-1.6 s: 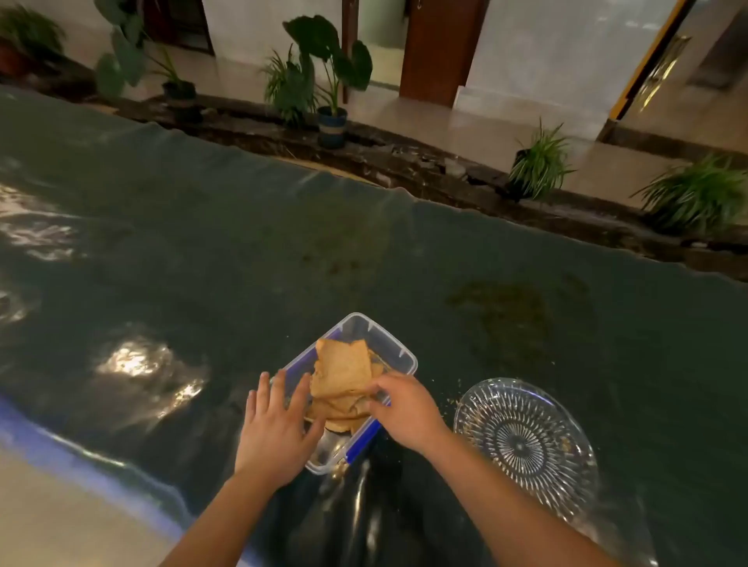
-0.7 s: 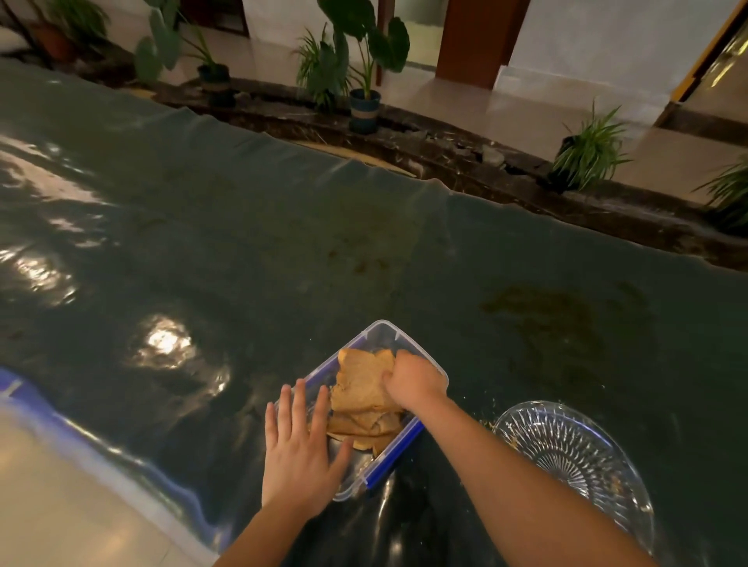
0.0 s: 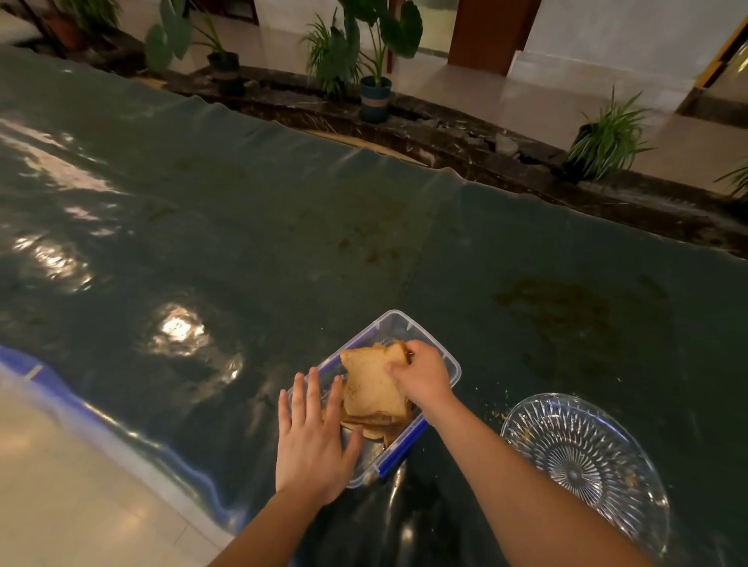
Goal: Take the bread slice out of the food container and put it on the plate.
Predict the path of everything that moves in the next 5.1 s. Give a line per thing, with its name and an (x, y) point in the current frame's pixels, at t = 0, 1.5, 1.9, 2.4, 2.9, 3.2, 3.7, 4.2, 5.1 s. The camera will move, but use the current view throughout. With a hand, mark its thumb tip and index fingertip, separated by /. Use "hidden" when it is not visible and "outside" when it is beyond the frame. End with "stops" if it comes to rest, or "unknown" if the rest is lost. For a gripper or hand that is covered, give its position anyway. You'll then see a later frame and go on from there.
square bread slice: (374, 381) (572, 448) (578, 449) stops
square bread slice: (376, 420) (376, 420) (376, 420) (376, 420) (371, 385) (374, 385) (394, 382) (540, 420) (574, 516)
right hand: (387, 363)/(393, 353) (602, 446)/(604, 423) (560, 418)/(562, 399) (397, 373)/(401, 356) (369, 392)/(387, 355) (377, 373)/(386, 352) (397, 362)/(406, 349) (560, 415)/(561, 397) (598, 515)/(613, 501)

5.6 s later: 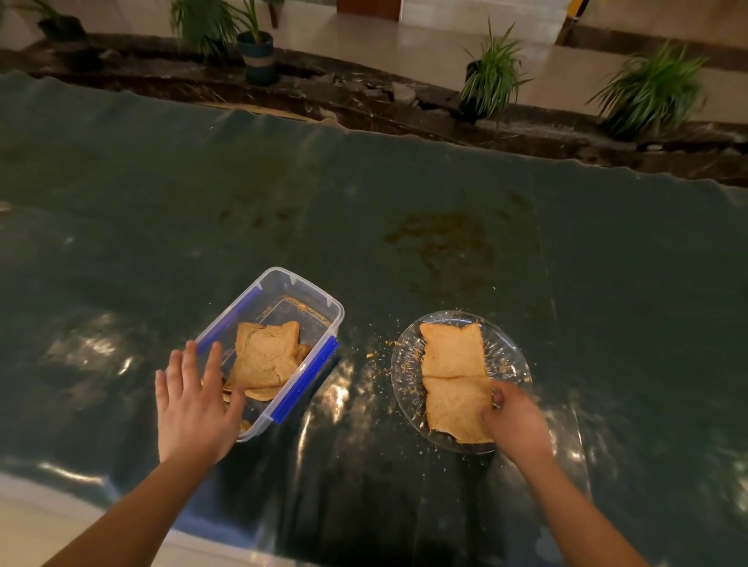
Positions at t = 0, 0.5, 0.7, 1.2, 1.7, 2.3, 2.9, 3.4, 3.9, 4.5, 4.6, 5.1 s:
bread slice with torn crust: (265, 355) (265, 355) (265, 355) (265, 355) (260, 350) (284, 307) (346, 287) (473, 299) (497, 364) (499, 367) (495, 367) (497, 359)
right hand: (485, 412)/(486, 387) (419, 355)/(424, 335) (347, 327)/(347, 307) (271, 336)/(289, 328) (261, 340)/(276, 325) (284, 296)/(288, 294) (354, 276)/(350, 273) (475, 284)/(465, 281) (498, 352)/(493, 351) (500, 354)/(514, 331) (497, 357)/(505, 331) (468, 390)/(463, 371)

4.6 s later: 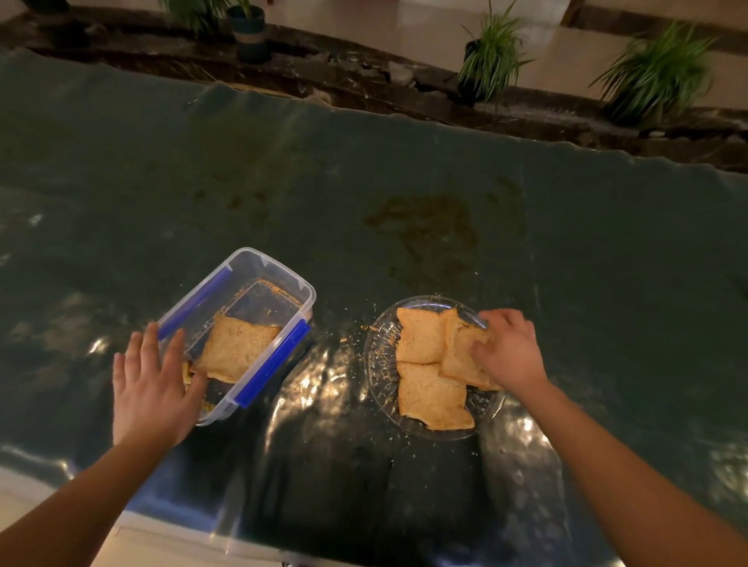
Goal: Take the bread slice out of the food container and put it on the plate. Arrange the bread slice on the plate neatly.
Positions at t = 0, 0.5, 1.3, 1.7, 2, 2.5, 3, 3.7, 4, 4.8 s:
square bread slice: (236, 348) (236, 348) (236, 348) (236, 348) (236, 348) (236, 348) (236, 348) (221, 363) (218, 361) (285, 301)
right hand: (473, 343)/(482, 317) (441, 376)/(437, 357) (444, 403)/(443, 373) (438, 405)/(440, 375) (436, 382)/(438, 363) (300, 329)/(296, 305) (235, 347)/(245, 321) (227, 360)/(239, 333) (225, 357)/(235, 332) (302, 287)/(320, 277)

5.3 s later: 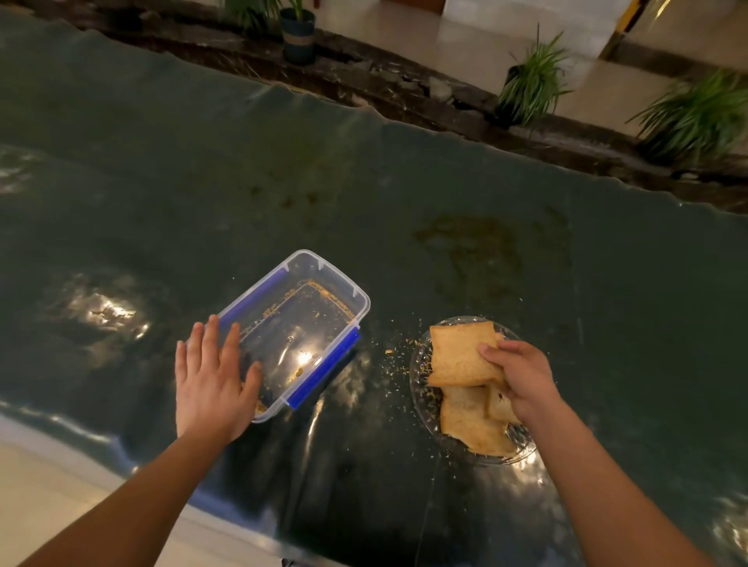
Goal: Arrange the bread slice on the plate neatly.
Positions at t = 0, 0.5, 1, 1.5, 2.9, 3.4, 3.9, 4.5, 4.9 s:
square bread slice: (465, 354) (455, 370) (451, 377) (449, 386) (447, 380) (448, 378) (448, 378) (454, 379) (454, 379)
left hand: (255, 360)/(232, 326) (254, 361)/(231, 326) (255, 360)/(234, 327) (255, 362)/(238, 331) (254, 363)/(242, 338) (254, 364)/(241, 339) (254, 364)/(240, 336) (401, 445)/(411, 419) (442, 434)/(440, 410)
right hand: (478, 347)/(493, 344) (468, 359)/(488, 355) (469, 369)/(485, 366) (471, 379)/(483, 379) (472, 423)/(464, 400) (473, 415)/(468, 401) (464, 412)/(466, 397) (508, 457)/(510, 444) (494, 459)/(498, 442)

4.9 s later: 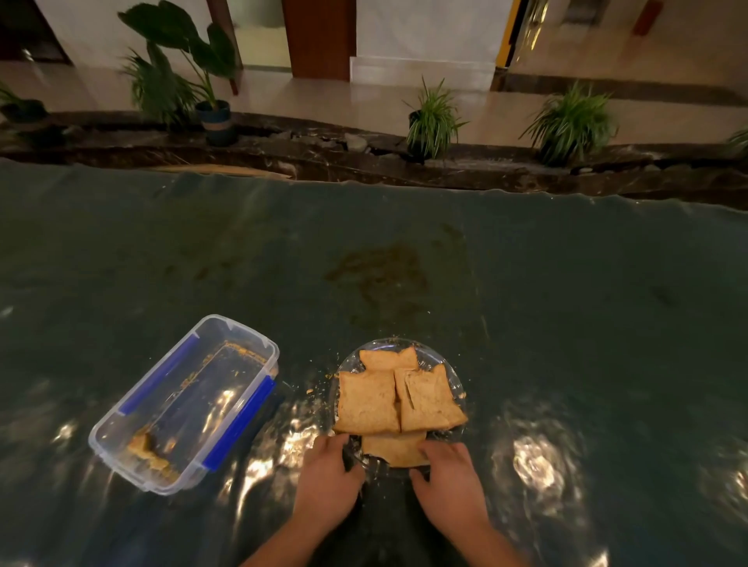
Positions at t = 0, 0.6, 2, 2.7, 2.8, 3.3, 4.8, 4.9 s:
left hand: (358, 457)/(356, 435) (365, 457)/(369, 437) (374, 363)/(374, 340) (368, 431)/(370, 369) (365, 432)/(370, 370) (373, 428)/(373, 364) (350, 432)/(356, 404) (351, 431)/(355, 404)
right hand: (412, 468)/(414, 451) (400, 477)/(406, 450) (416, 371)/(417, 361) (417, 437)/(422, 376) (417, 438)/(423, 377) (420, 433)/(432, 381) (443, 438)/(443, 414) (442, 438)/(443, 413)

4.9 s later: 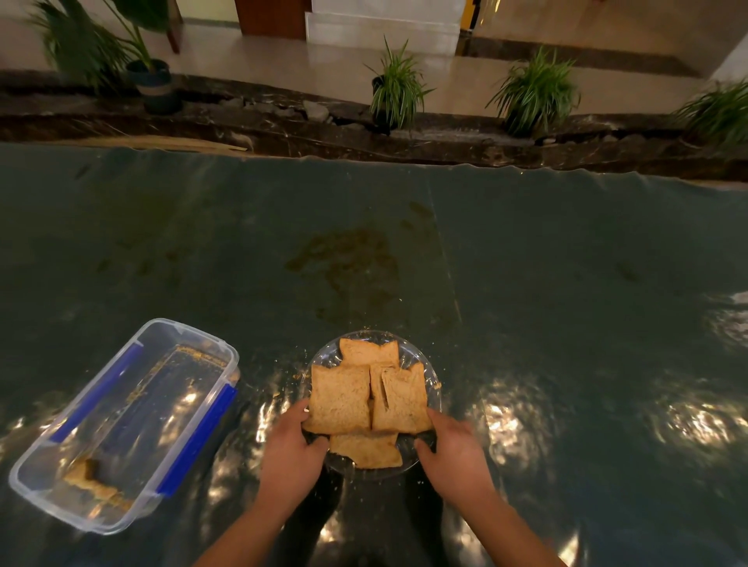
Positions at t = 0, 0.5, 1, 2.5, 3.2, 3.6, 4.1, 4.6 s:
left hand: (322, 439)/(326, 410) (329, 407)/(323, 369) (316, 441)/(318, 412) (321, 430)/(319, 407) (327, 410)/(316, 362) (325, 427)/(321, 400) (325, 427)/(323, 398) (326, 445)/(325, 413)
right hand: (419, 437)/(419, 410) (406, 391)/(414, 364) (417, 439)/(415, 418) (419, 426)/(424, 402) (409, 397)/(416, 368) (422, 421)/(425, 395) (422, 424)/(426, 403) (423, 442)/(425, 418)

